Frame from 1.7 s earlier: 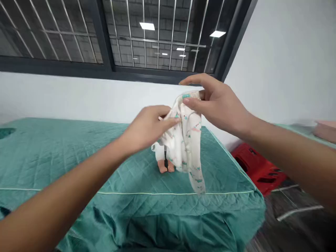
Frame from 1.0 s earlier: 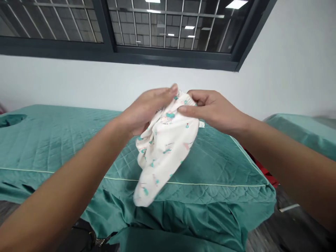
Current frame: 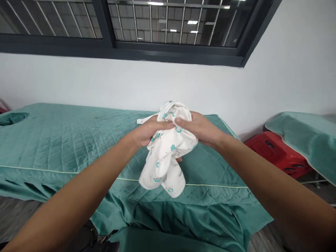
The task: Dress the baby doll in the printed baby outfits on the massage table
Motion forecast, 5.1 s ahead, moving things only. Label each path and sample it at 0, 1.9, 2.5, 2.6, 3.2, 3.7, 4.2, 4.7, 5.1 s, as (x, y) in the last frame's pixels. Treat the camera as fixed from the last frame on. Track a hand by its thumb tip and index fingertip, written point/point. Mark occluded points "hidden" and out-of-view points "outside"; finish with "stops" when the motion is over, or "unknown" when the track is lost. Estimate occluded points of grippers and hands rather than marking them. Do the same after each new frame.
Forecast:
white printed baby pants: (168, 146) (175, 163) (177, 159) (177, 158) (172, 148) (171, 147) (166, 146) stops
left hand: (176, 124)/(179, 123) (180, 149)/(178, 145) (184, 155)/(185, 147) (181, 156)/(186, 145) (173, 134)/(177, 131) (170, 135)/(171, 134) (165, 135)/(167, 133) stops
right hand: (174, 118)/(169, 120) (180, 157)/(179, 156) (189, 151)/(189, 151) (190, 148)/(189, 147) (186, 143)/(186, 141) (188, 141)/(188, 135) (181, 136)/(181, 133) (168, 134)/(168, 133) (169, 131)/(172, 132)

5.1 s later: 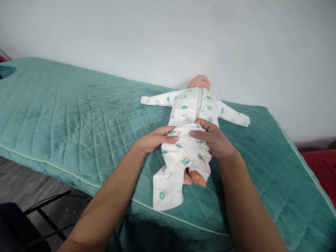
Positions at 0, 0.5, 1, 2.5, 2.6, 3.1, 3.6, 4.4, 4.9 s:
white printed baby pants: (181, 155) (179, 157) (182, 158) (184, 159) (185, 161) (190, 174) (186, 178) (183, 166) (180, 154)
left hand: (180, 140)/(185, 135) (179, 131)/(180, 131) (180, 142)/(178, 133) (180, 144)/(182, 140) (182, 145)/(183, 141) (197, 170)/(189, 166) (180, 188)/(173, 189) (173, 160)/(168, 158) (168, 137)/(167, 137)
right hand: (189, 132)/(194, 132) (183, 138)/(176, 133) (187, 136)/(178, 134) (186, 151)/(175, 140) (187, 151)/(176, 140) (187, 151)/(178, 150) (185, 155)/(185, 157) (187, 153)/(186, 153) (186, 148)/(182, 146)

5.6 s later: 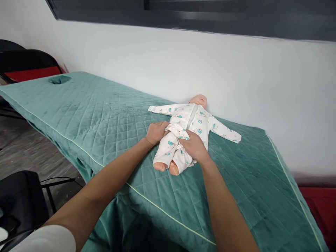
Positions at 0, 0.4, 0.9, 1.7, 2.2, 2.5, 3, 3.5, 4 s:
left hand: (171, 129)/(168, 127) (174, 128)/(171, 126) (170, 126)/(169, 132) (176, 133)/(177, 124) (186, 122)/(184, 123) (164, 104)/(163, 108) (150, 110)/(149, 113) (152, 116)/(150, 116) (168, 123)/(170, 124)
right hand: (181, 138)/(178, 137) (170, 145)/(171, 140) (174, 141)/(175, 143) (185, 135)/(191, 133) (192, 130)/(193, 134) (211, 126)/(211, 131) (236, 147)/(239, 150) (231, 155)/(234, 155) (223, 152)/(224, 154)

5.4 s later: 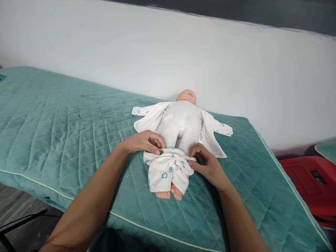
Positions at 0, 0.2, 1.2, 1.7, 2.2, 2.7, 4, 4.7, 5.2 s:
white printed baby pants: (169, 169) (169, 169) (173, 157) (174, 154) (173, 154) (172, 155) (173, 154) (175, 155) (178, 155)
baby doll: (180, 132) (180, 132) (180, 132) (180, 132) (180, 132) (180, 132) (180, 132) (180, 128) (182, 125)
left hand: (161, 154)/(164, 151) (160, 157)/(163, 153) (157, 125)/(156, 126) (158, 128)/(157, 124) (165, 131)/(159, 131) (160, 124)/(154, 128) (161, 127)/(158, 126) (166, 134)/(174, 125) (171, 128)/(176, 121)
right hand: (187, 160)/(191, 157) (188, 163)/(192, 158) (206, 147)/(207, 153) (199, 131)/(200, 135) (193, 132)/(191, 136) (191, 134)/(196, 143) (198, 134)/(200, 133) (193, 139)/(194, 135) (193, 132)/(191, 127)

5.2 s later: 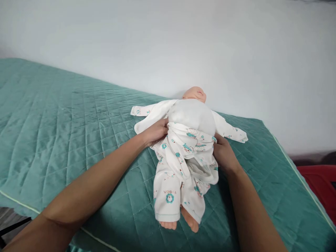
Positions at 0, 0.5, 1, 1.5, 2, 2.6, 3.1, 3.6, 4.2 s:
white printed baby pants: (185, 167) (190, 162) (182, 162) (182, 164) (182, 166) (181, 170) (181, 164) (182, 160) (181, 156)
left hand: (176, 135)/(182, 126) (175, 131)/(181, 124) (179, 132)/(181, 126) (171, 131)/(177, 131) (167, 122)/(171, 121) (180, 137)/(175, 133) (178, 120)/(173, 121) (178, 114)/(173, 114) (179, 107)/(177, 108)
right hand: (203, 140)/(199, 132) (206, 141)/(202, 131) (200, 143)/(197, 136) (203, 143)/(201, 140) (212, 137)/(213, 133) (198, 142)/(203, 144) (199, 125)/(202, 131) (201, 119)/(205, 125) (200, 116)/(203, 119)

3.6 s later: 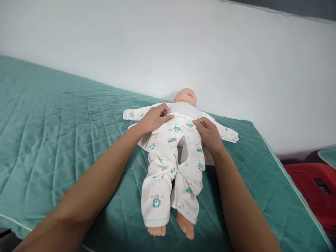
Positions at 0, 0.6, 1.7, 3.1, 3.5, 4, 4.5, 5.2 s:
left hand: (172, 115)/(167, 116) (173, 109)/(171, 110) (162, 117)/(161, 115) (168, 120)/(168, 121) (168, 121)/(167, 120) unknown
right hand: (193, 121)/(197, 127) (193, 118)/(196, 121) (202, 128)/(202, 127) (196, 137)/(195, 136) (197, 137)/(195, 134) (200, 135)/(200, 133) (202, 131)/(203, 130) (199, 134)/(199, 132)

